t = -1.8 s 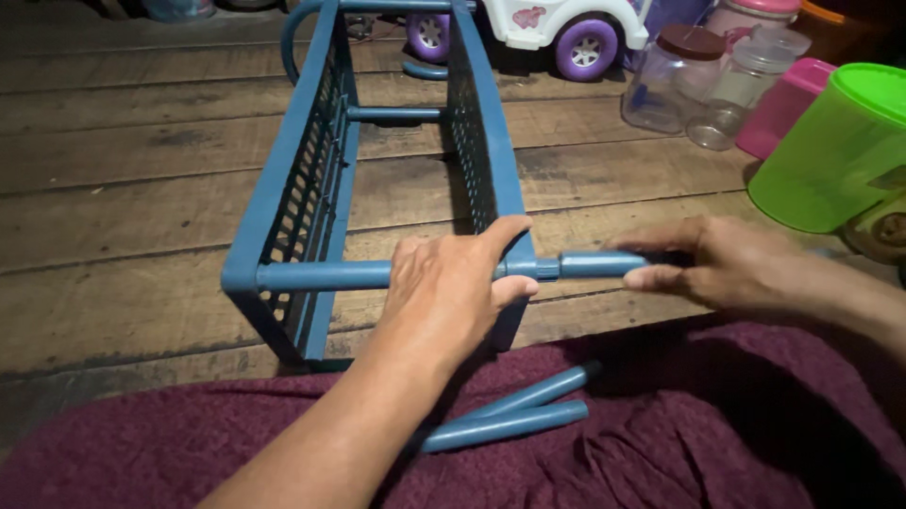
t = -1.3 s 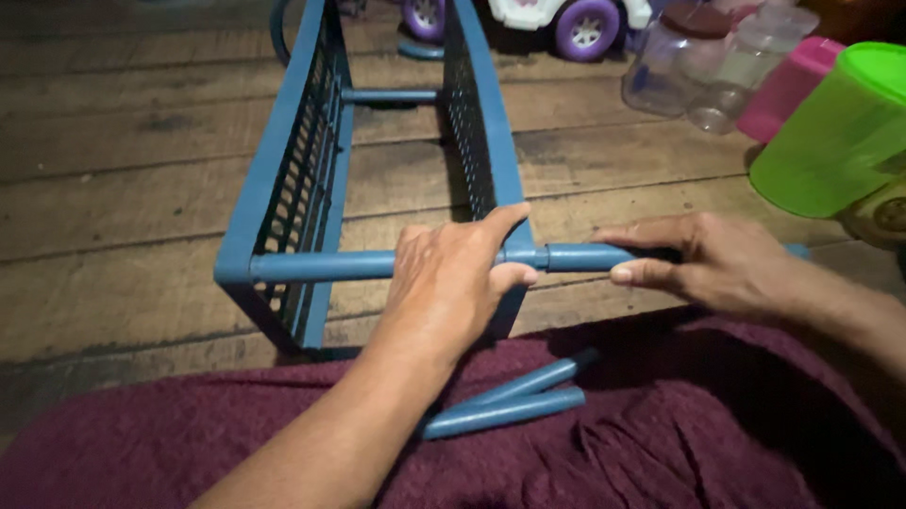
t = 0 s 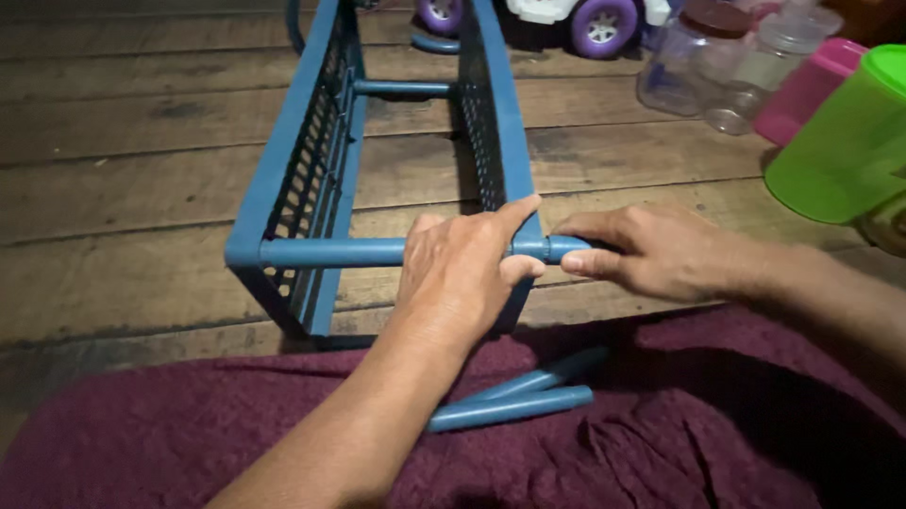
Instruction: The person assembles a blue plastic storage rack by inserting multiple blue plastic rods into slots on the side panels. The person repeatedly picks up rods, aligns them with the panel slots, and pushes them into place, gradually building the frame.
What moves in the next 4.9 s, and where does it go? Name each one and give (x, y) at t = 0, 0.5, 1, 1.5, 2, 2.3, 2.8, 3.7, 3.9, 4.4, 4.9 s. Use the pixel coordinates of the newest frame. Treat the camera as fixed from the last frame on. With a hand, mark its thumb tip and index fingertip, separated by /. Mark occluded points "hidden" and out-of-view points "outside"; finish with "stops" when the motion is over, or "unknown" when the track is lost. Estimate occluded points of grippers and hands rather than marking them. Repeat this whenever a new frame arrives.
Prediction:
blue plastic rack with perforated panels: (396, 158) (417, 162) (408, 156) (406, 152) (378, 149) (368, 155) (373, 155) (341, 162) (318, 166) (297, 163) (303, 161)
blue plastic rod: (672, 252) (682, 172) (668, 168) (649, 161) stops
blue plastic rod: (510, 409) (510, 409) (510, 409) (510, 409) (510, 409) (510, 409) (496, 420) (595, 294) (597, 289) (590, 279) (582, 277)
left hand: (541, 268)/(531, 198) (311, 272)/(276, 232) (321, 258)/(294, 268) (316, 240)/(287, 245) (280, 239)/(262, 246) (264, 248)/(250, 259) (373, 303)/(356, 277) (475, 250)/(447, 246) (454, 208)/(426, 198) (439, 214)/(414, 207) (443, 209)/(411, 209)
right hand: (563, 267)/(560, 253) (595, 201)/(597, 187) (585, 184)/(589, 172) (592, 181)/(594, 166) (509, 187)/(517, 233) (500, 236)/(508, 239) (504, 433)/(502, 416) (591, 311)/(572, 285) (597, 310)/(579, 276) (573, 295)/(574, 268) (563, 300)/(558, 263)

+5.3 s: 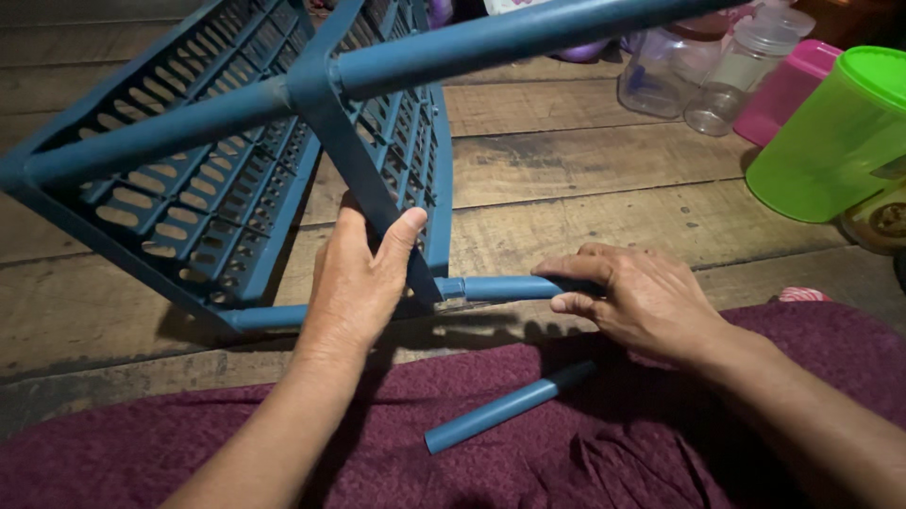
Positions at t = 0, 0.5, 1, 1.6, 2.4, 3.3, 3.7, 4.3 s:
blue plastic rack with perforated panels: (269, 158) (274, 156) (270, 147) (273, 153) (271, 164) (300, 163) (300, 163) (319, 167)
blue plastic rod: (538, 31) (538, 31) (538, 31) (538, 31) (538, 31) (538, 31) (538, 31) (503, 254)
blue plastic rod: (559, 288) (554, 292) (535, 297) (520, 315) (435, 335) stops
blue plastic rod: (510, 406) (510, 406) (510, 406) (510, 406) (510, 406) (529, 352) (594, 208) (566, 228)
blue plastic rod: (159, 134) (159, 134) (159, 134) (159, 134) (159, 134) (159, 134) (159, 134) (219, 224)
left hand: (425, 207)/(391, 190) (432, 210)/(399, 200) (429, 207)/(394, 204) (420, 236)/(389, 225) (408, 258)/(377, 241) (377, 313)/(344, 285) (214, 249)/(207, 237) (204, 207)/(220, 138)
right hand: (543, 311)/(538, 268) (541, 315)/(533, 272) (522, 316)/(518, 277) (556, 305)/(547, 319) (523, 336)/(513, 318) (519, 371)/(504, 345) (555, 222)/(570, 217) (511, 270)/(525, 252)

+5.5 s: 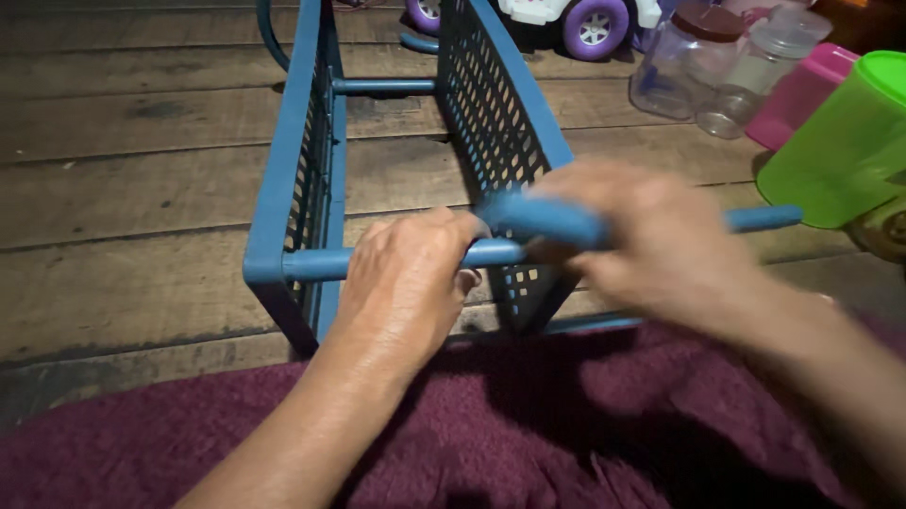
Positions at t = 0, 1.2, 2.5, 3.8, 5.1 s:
blue plastic rack with perforated panels: (403, 163) (396, 155) (403, 160) (381, 158) (376, 171)
blue plastic rod: (602, 230) (444, 259) (441, 266) hidden (406, 260)
blue plastic rod: (408, 259) (434, 250) hidden (148, 345) (211, 369)
left hand: (465, 277)/(479, 247) (298, 229)/(319, 218) (300, 228)/(315, 217) (132, 209)/(130, 221) (242, 236)/(240, 264)
right hand: (565, 261)/(517, 204) (419, 291)/(418, 272) (359, 252)/(386, 246) (488, 502)/(481, 467) (365, 278)/(371, 242)

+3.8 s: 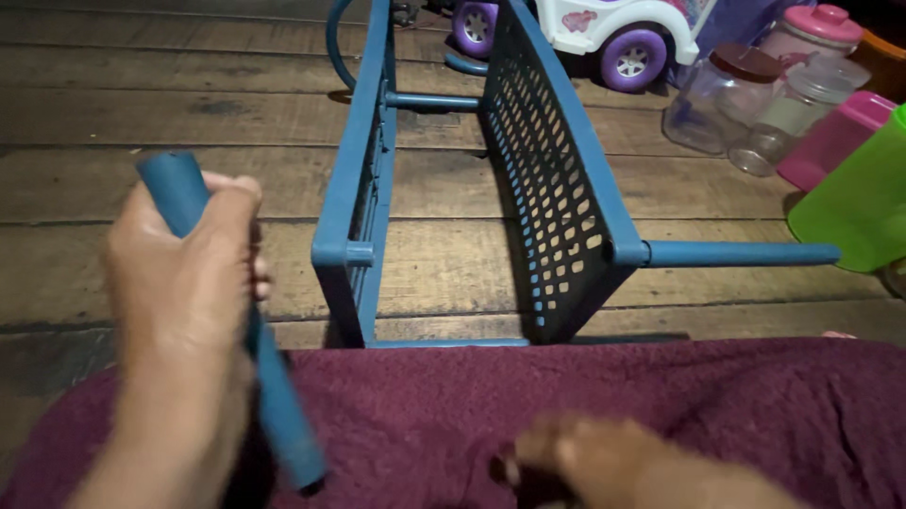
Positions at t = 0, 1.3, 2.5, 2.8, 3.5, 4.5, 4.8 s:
blue plastic rod: (742, 254) (742, 254) (739, 263) (741, 272) (731, 287) (725, 267) (860, 114)
blue plastic rod: hidden (470, 263) (485, 257) (484, 259) (493, 257) stops
blue plastic rod: (234, 318) (275, 349) (423, 302) (422, 302) (298, 241) (302, 323) (368, 192)
left hand: (249, 194)/(241, 205) (326, 229)/(320, 254) (519, 278)/(516, 257) (517, 277)/(511, 256) (350, 190)/(330, 190) (364, 223)/(331, 218) (378, 26)/(387, 94)
right hand: (524, 507)/(516, 475) (430, 278)/(433, 246) (617, 265)/(618, 221) (614, 276)/(605, 233) (642, 312)/(640, 272) (620, 286)/(631, 259) (594, 252)/(572, 205)

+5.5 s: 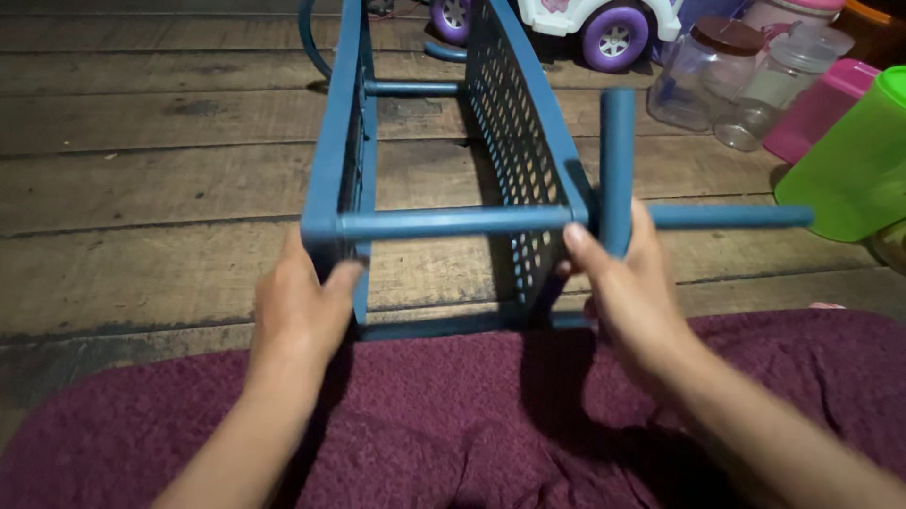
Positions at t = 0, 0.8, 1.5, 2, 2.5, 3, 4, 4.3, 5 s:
blue plastic rack with perforated panels: (439, 158) (465, 124) (463, 122) (466, 127) (471, 128) (465, 113) stops
blue plastic rod: (614, 212) (510, 367) (482, 411) (467, 407) (467, 407) (467, 407) (467, 407) (467, 407) (471, 287)
blue plastic rod: (439, 327) (439, 327) (439, 327) (469, 292) (472, 293) (478, 280) hidden hidden (462, 303)
left hand: (351, 266)/(317, 229) (365, 66)/(317, 53) (365, 70)/(316, 54) (374, 77)/(322, 56) (389, 224)/(275, 131) (336, 227)/(308, 206) (359, 198)/(323, 200) (356, 196)/(327, 205) (365, 183)/(347, 187)
right hand: (573, 226)/(589, 205) (533, 395)/(499, 340) (514, 447)/(484, 387) (408, 318)/(412, 271) (394, 311)/(394, 284) (396, 303)/(406, 278) (500, 382)/(476, 339) (522, 373)/(505, 341) (489, 314)/(478, 278)

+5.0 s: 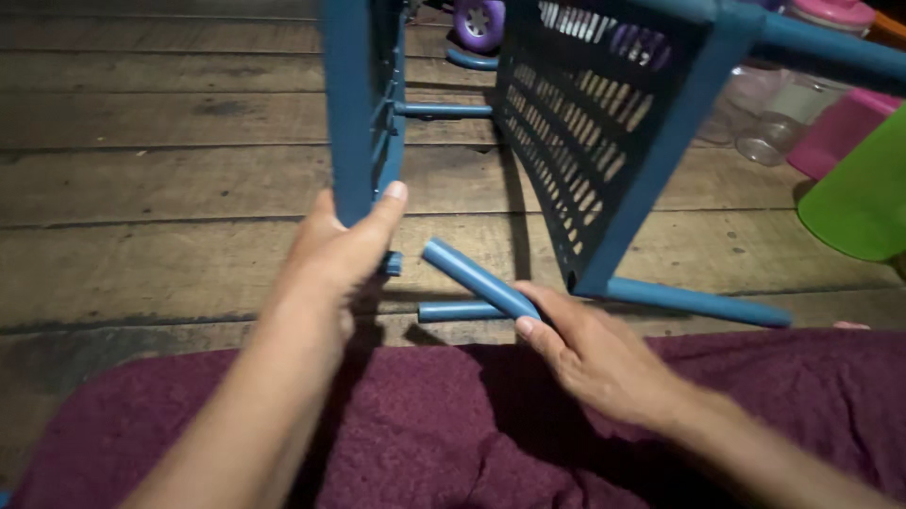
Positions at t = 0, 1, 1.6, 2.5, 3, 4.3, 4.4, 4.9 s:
blue plastic rack with perforated panels: (495, 127) (490, 121) (503, 113) (511, 117) (508, 121) (498, 128) (495, 128) (471, 154)
blue plastic rod: (503, 294) (484, 222) (523, 272) (483, 407) hidden (516, 265) (513, 268) (512, 276)
blue plastic rod: (488, 310) (476, 230) (520, 277) (477, 417) (478, 383) (497, 405) stops
left hand: (401, 188)/(380, 192) (408, 179)/(372, 193) (429, 171)/(388, 181) (431, 172)/(392, 185) (434, 191)/(399, 200) (412, 181)/(418, 198) (408, 193)/(407, 211) (408, 250)/(397, 264)
right hand: (516, 322)/(504, 286) (490, 237)/(492, 227) (534, 300)/(533, 273) (507, 440)/(503, 419) (517, 405)/(506, 365) (536, 282)/(538, 262) (535, 268)/(535, 282) (534, 257)/(545, 286)

